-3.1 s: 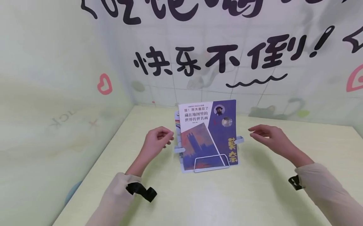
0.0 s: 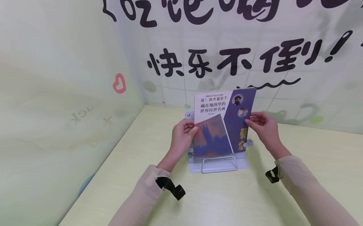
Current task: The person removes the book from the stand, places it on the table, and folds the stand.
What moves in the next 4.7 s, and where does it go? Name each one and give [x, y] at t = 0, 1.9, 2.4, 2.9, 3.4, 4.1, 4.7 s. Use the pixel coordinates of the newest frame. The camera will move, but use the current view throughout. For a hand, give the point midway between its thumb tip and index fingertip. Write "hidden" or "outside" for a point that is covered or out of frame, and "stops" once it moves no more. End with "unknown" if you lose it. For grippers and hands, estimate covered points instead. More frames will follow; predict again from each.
purple and white art book: [222, 123] [294, 152] [300, 172] [301, 179] [298, 180] [294, 179] [294, 179]
right hand: [242, 118] [326, 150] [324, 167] [320, 173] [318, 174] [319, 169] [263, 137]

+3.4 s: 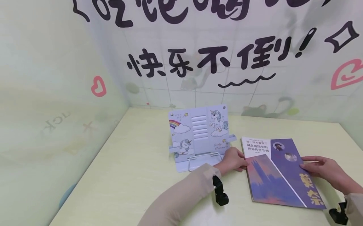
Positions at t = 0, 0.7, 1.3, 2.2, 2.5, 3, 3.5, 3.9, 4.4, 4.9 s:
left hand: [243, 163] [237, 159] [213, 149] [168, 135] [169, 133] [170, 132] [170, 135] [172, 138] [177, 142] [181, 148]
right hand: [295, 163] [296, 158] [244, 132] [220, 123] [221, 124] [220, 123] [220, 122] [219, 120] [216, 118] [214, 119]

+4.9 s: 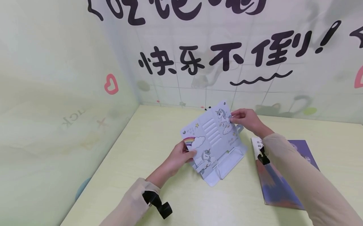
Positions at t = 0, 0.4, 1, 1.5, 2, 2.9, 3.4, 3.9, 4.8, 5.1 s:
light blue unicorn book stand: [214, 142] [214, 142] [214, 142] [214, 142] [214, 142] [217, 146] [220, 146] stops
left hand: [192, 147] [192, 146] [192, 146] [192, 146] [192, 146] [203, 158] [212, 163] [216, 164] [196, 130] [201, 125]
right hand: [226, 117] [231, 122] [228, 152] [220, 159] [219, 157] [223, 156] [226, 153] [227, 151] [222, 163] [211, 166]

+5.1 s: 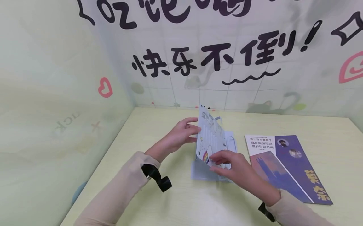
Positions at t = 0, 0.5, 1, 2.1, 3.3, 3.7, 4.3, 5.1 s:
light blue unicorn book stand: [213, 146] [216, 144] [224, 146] [227, 148] [227, 148] [227, 148] [226, 148] [216, 143]
left hand: [194, 124] [202, 122] [221, 119] [201, 150] [211, 157] unknown
right hand: [205, 163] [209, 161] [221, 156] [232, 157] [231, 157] [231, 157] [229, 157] [205, 158]

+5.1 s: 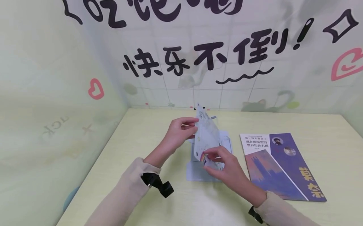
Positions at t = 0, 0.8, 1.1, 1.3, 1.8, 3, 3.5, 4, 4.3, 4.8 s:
light blue unicorn book stand: [210, 144] [202, 150] [202, 152] stops
left hand: [193, 124] [170, 144] [168, 148] [168, 150] stops
right hand: [199, 160] [181, 170] [180, 172] [180, 173] [180, 173] [224, 164] [224, 163] [221, 165] stops

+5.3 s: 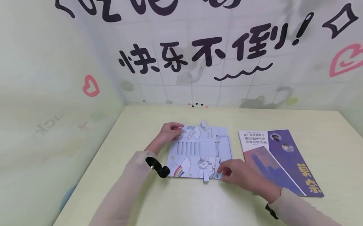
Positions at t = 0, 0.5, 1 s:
left hand: [178, 129] [195, 122] [198, 123]
right hand: [214, 176] [204, 187] [204, 182]

